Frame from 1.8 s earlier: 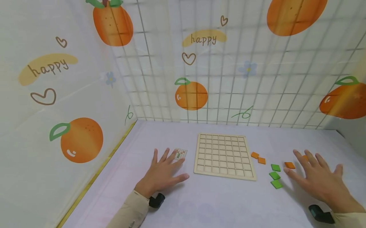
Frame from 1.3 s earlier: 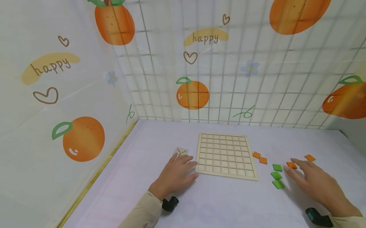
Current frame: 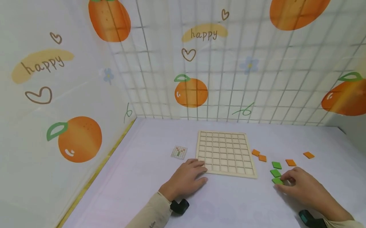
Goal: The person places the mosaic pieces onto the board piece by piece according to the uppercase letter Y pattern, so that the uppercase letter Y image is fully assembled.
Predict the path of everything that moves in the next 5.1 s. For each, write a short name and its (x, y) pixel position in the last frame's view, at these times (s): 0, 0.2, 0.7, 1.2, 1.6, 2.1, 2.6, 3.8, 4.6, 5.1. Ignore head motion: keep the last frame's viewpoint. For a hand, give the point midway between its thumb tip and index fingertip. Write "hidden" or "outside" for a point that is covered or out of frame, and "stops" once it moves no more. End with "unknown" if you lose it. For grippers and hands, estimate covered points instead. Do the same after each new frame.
green square mosaic tile: (277, 181) (278, 181) (277, 177) (271, 169) (256, 164) (248, 160) (236, 158) (230, 161) stops
left hand: (205, 173) (205, 173) (204, 171) (202, 168) stops
right hand: (275, 183) (276, 183) (275, 179) (269, 170) (255, 166) (247, 159) (235, 157) (229, 160) stops

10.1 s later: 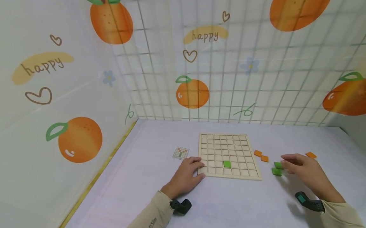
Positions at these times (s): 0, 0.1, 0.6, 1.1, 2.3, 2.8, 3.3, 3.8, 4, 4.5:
green square mosaic tile: (277, 172) (277, 172) (277, 172) (276, 171) (276, 171) (276, 166) (277, 164) stops
right hand: (279, 158) (279, 159) (276, 166) (273, 169) (273, 169) (276, 163) (279, 160) (279, 161) (278, 161) (275, 161)

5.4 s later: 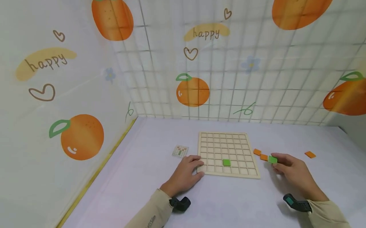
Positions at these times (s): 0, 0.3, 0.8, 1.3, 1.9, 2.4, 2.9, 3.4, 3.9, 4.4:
green square mosaic tile: (272, 160) (265, 158) (252, 156) (243, 154) (236, 152) (232, 151) (229, 153) (227, 154) stops
right hand: (270, 158) (261, 157) (250, 154) (241, 152) (235, 151) (231, 150) (228, 152) (227, 153) stops

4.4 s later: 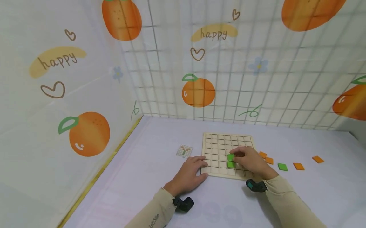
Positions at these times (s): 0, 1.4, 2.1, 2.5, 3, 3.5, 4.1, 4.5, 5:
right hand: (229, 155) (228, 156) (229, 156) (229, 156) (229, 156) (229, 156) (231, 154) (242, 152) (257, 153)

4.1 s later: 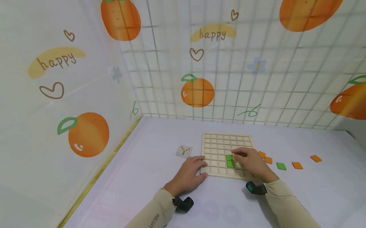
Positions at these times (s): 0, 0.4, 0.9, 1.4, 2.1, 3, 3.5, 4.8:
green square mosaic tile: (281, 166) (281, 166) (281, 166) (281, 166) (281, 166) (281, 164) (279, 163) (276, 158)
right hand: (231, 154) (241, 152) (257, 152) (272, 153) (279, 160) (278, 164) (277, 161) (273, 158)

